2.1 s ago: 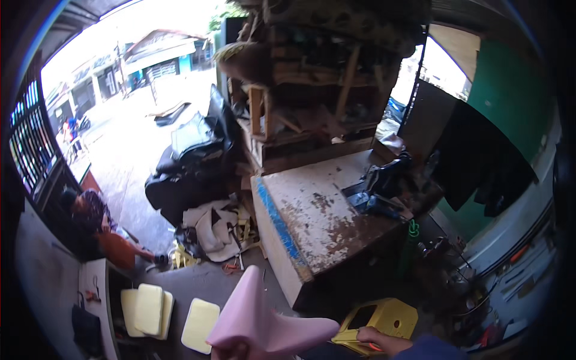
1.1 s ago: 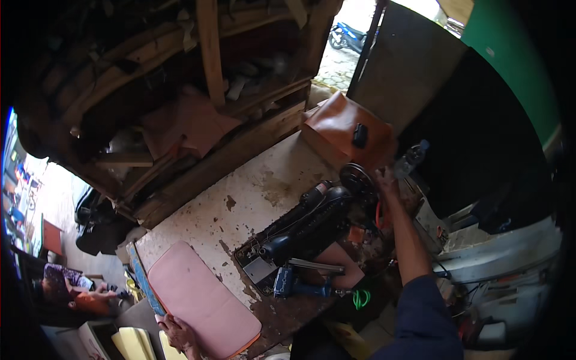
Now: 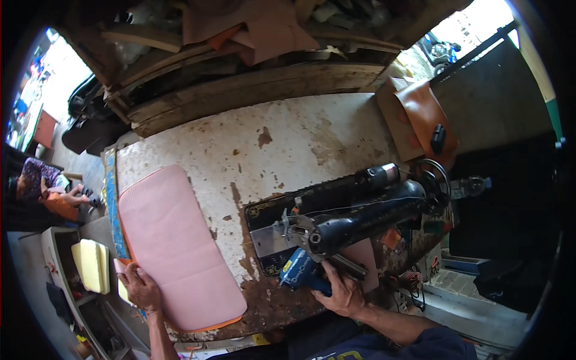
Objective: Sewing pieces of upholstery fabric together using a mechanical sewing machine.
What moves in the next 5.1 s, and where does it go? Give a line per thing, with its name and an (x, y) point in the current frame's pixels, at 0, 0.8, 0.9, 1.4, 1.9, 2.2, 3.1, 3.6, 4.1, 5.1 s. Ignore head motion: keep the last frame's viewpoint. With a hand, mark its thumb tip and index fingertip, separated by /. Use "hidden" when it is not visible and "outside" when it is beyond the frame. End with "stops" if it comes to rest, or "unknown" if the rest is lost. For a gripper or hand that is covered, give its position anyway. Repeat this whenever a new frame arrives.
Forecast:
orange vinyl panel with pink backing: (178, 250) (179, 262) stops
blue pneumatic staple gun: (311, 273) (333, 326) (342, 314) hidden hidden hidden hidden hidden hidden hidden
green coiled air hose: hidden (387, 328) (376, 322) (343, 276) (390, 341) (390, 341) hidden hidden hidden hidden
long orange and pink vinyl strip: (121, 267) (135, 317) (137, 323) (148, 347) outside outside outside (349, 351) (344, 316) (318, 282)
left hand: (135, 270)/(132, 265) (95, 246)/(88, 239) (89, 249)/(84, 242) (69, 337)/(66, 330) outside outside outside (178, 351)/(168, 344) (262, 213)/(261, 203) (274, 222)/(273, 221)
right hand: (314, 291)/(324, 257) (339, 343)/(353, 319) (342, 328)/(350, 310) (336, 304)/(337, 301) outside outside (372, 343)/(367, 340) (368, 310)/(367, 309) (328, 232)/(326, 226) (287, 201)/(280, 198)

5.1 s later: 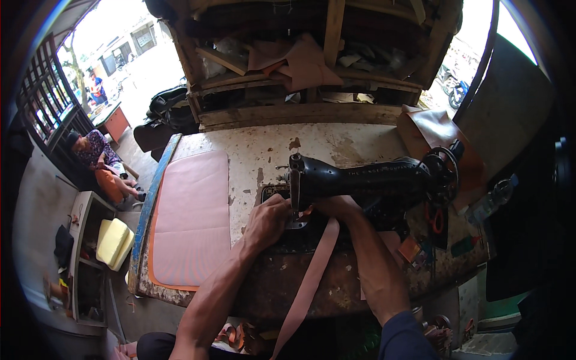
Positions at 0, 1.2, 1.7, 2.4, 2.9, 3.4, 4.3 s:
orange-handled scissors: (435, 225) (435, 225) (435, 225) (435, 225) (435, 225) (435, 225) (333, 273)
long orange and pink vinyl strip: (313, 274) (316, 294) (331, 302) stops
left hand: (288, 213)/(287, 212) (288, 231)/(294, 219) (296, 235)/(304, 215) (301, 236)/(305, 211) (300, 239)/(308, 217) (297, 237)/(306, 217) (306, 236)/(311, 218)
right hand: (305, 200)/(299, 197) (301, 233)/(302, 228) (333, 213)/(341, 209) (457, 168)/(450, 176) (368, 251)/(366, 247) (443, 243)/(442, 236) (344, 281)/(334, 262)

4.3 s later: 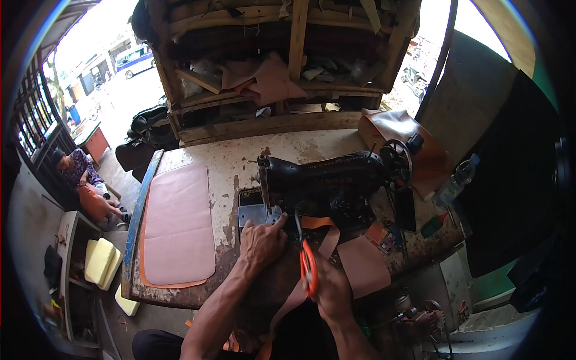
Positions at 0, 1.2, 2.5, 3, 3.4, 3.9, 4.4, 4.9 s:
orange-handled scissors: (306, 256) (308, 242) (413, 210) stops
long orange and pink vinyl strip: (301, 290) (301, 290) outside outside (165, 353) (199, 339) (166, 343) outside
white plastic piping cord: hidden hidden hidden outside outside outside outside (149, 332)
left hand: (281, 232)/(284, 216) (281, 233)/(284, 215) outside/(280, 346) outside (175, 343)/(182, 342) (212, 359)/(209, 359) outside outside
right hand: (317, 262)/(307, 249) (321, 256)/(319, 241) (319, 319)/(305, 328) outside (188, 355)/(189, 347) (207, 341)/(211, 339) (183, 342)/(190, 340) (192, 357)/(190, 349)

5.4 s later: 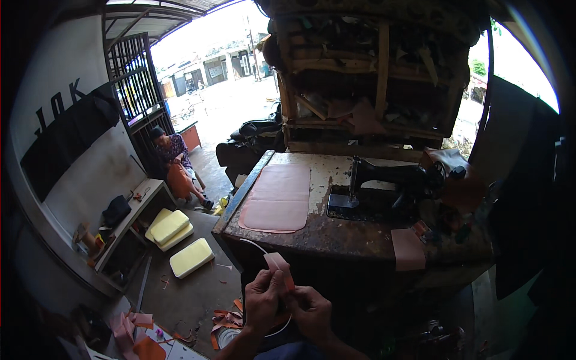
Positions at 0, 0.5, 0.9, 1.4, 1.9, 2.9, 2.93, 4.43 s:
orange vinyl panel with pink backing: (277, 198) (277, 198) (277, 198) (277, 198) (277, 198) (318, 223) (321, 228) (315, 221)
long orange and pink vinyl strip: (280, 271) (328, 269) (346, 280) (325, 256) (328, 260) (376, 244) (376, 243) (347, 228)
white plastic piping cord: (256, 246) (327, 246) (347, 251) (316, 232) (313, 233) (369, 222) (368, 221) (339, 198)
left hand: (278, 273)/(287, 271) (326, 275)/(330, 277) (344, 278)/(346, 279) (327, 257)/(328, 255) (315, 243)/(317, 240) (325, 166)/(329, 156) (326, 169)/(332, 157) (343, 208)/(338, 212)
right hand: (286, 295)/(289, 289) (325, 288)/(324, 285) (345, 291)/(342, 290) (321, 275)/(326, 273) (332, 270)/(329, 271) (377, 251)/(374, 253) (376, 251)/(373, 253) (349, 225)/(350, 229)

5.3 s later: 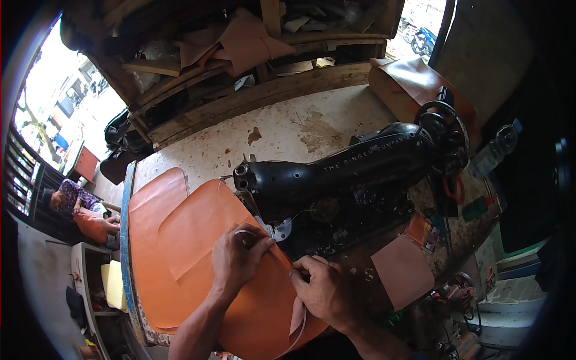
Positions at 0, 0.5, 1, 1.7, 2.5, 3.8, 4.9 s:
orange vinyl panel with pink backing: (229, 265) (229, 262) (228, 259) (229, 256) (225, 252) (225, 237) (224, 235)
long orange and pink vinyl strip: (288, 268) (284, 262) (281, 258) (286, 257) (294, 273) stops
white plastic piping cord: (248, 233) (244, 225) (245, 225) (256, 213) (259, 210) (267, 205) (286, 333)
left hand: (272, 243)/(259, 236) (268, 245)/(265, 243) (267, 267)/(267, 241) (282, 274)/(275, 235) (287, 281)/(281, 238) (281, 275)/(285, 235) (279, 273)/(282, 232)
right hand: (292, 272)/(296, 269) (289, 275)/(284, 261) (289, 276)/(285, 260) (292, 270)/(291, 255) (458, 106)/(462, 111) (462, 110)/(456, 119) (303, 146)/(263, 167)

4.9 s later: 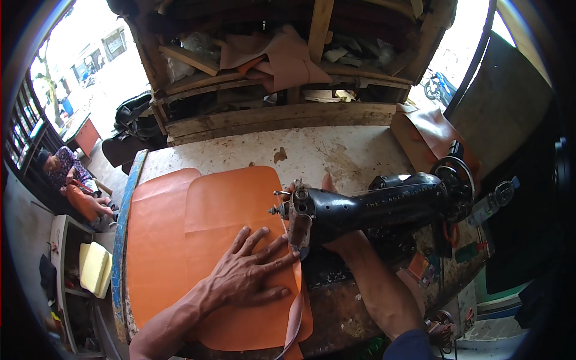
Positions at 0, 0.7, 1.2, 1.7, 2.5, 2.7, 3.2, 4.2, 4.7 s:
long orange and pink vinyl strip: (298, 292) (297, 293) (297, 294) (296, 295) (296, 303) (297, 303) (301, 311) (294, 314) (300, 316)
white plastic piping cord: (286, 349) (283, 350) (281, 350) (282, 350) outside outside (276, 354) (278, 338) (286, 338)
right hand: (329, 176)/(290, 188) (299, 209)/(295, 200) (439, 141)/(446, 147) (481, 189)/(480, 177) (300, 320)/(305, 302) (303, 319)/(304, 305) (314, 287)/(307, 269) (303, 302)/(293, 291) (311, 308)/(304, 298)

